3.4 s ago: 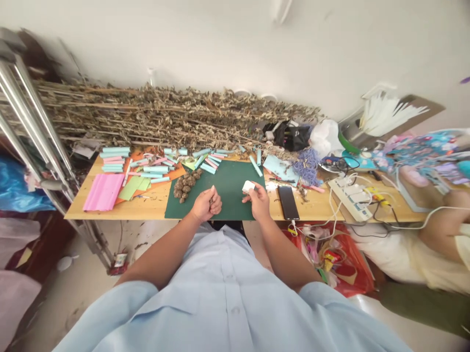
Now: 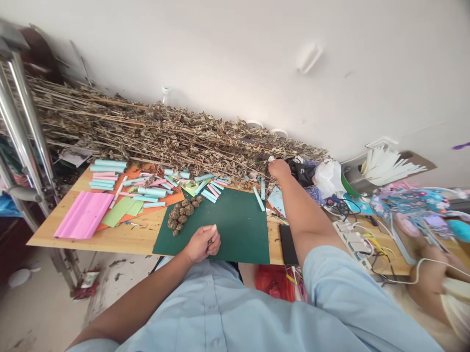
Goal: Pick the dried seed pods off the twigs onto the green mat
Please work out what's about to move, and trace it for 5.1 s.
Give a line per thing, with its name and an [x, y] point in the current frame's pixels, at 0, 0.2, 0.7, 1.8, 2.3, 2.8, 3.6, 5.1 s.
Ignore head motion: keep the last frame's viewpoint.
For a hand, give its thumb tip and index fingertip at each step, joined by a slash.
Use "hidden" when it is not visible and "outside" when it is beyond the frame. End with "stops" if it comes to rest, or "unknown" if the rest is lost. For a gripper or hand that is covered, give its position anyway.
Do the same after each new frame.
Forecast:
small white box: [271, 159] [276, 163] [232, 227] [229, 233] stops
right hand: [269, 164]/[269, 167] [274, 171]/[270, 168] [234, 235]/[236, 226] [231, 239]/[232, 232] stops

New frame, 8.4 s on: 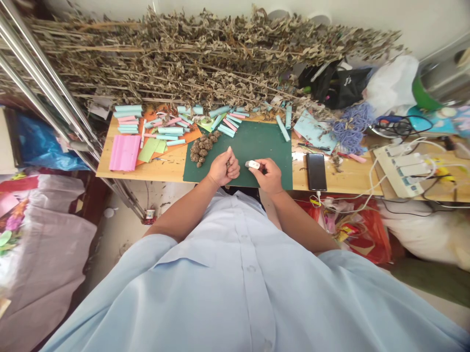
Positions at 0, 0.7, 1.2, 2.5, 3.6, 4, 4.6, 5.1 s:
small white box: [253, 164] [253, 165] [252, 164] [267, 116] stops
right hand: [252, 168]/[254, 163] [252, 168]/[254, 163] [252, 166]/[252, 163] [257, 138]/[256, 128] [254, 158]/[252, 150] [249, 164]/[249, 161] [254, 157]/[254, 160] [255, 158]/[254, 162]

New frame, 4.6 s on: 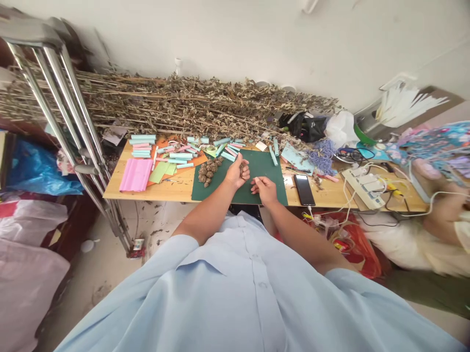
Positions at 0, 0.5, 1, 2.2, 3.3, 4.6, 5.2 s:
left hand: [239, 153]/[245, 165] [239, 156]/[243, 159] [247, 161]/[245, 165] [234, 156]/[237, 172] [235, 157]/[237, 169] [251, 178]/[249, 181] [251, 180]/[248, 182]

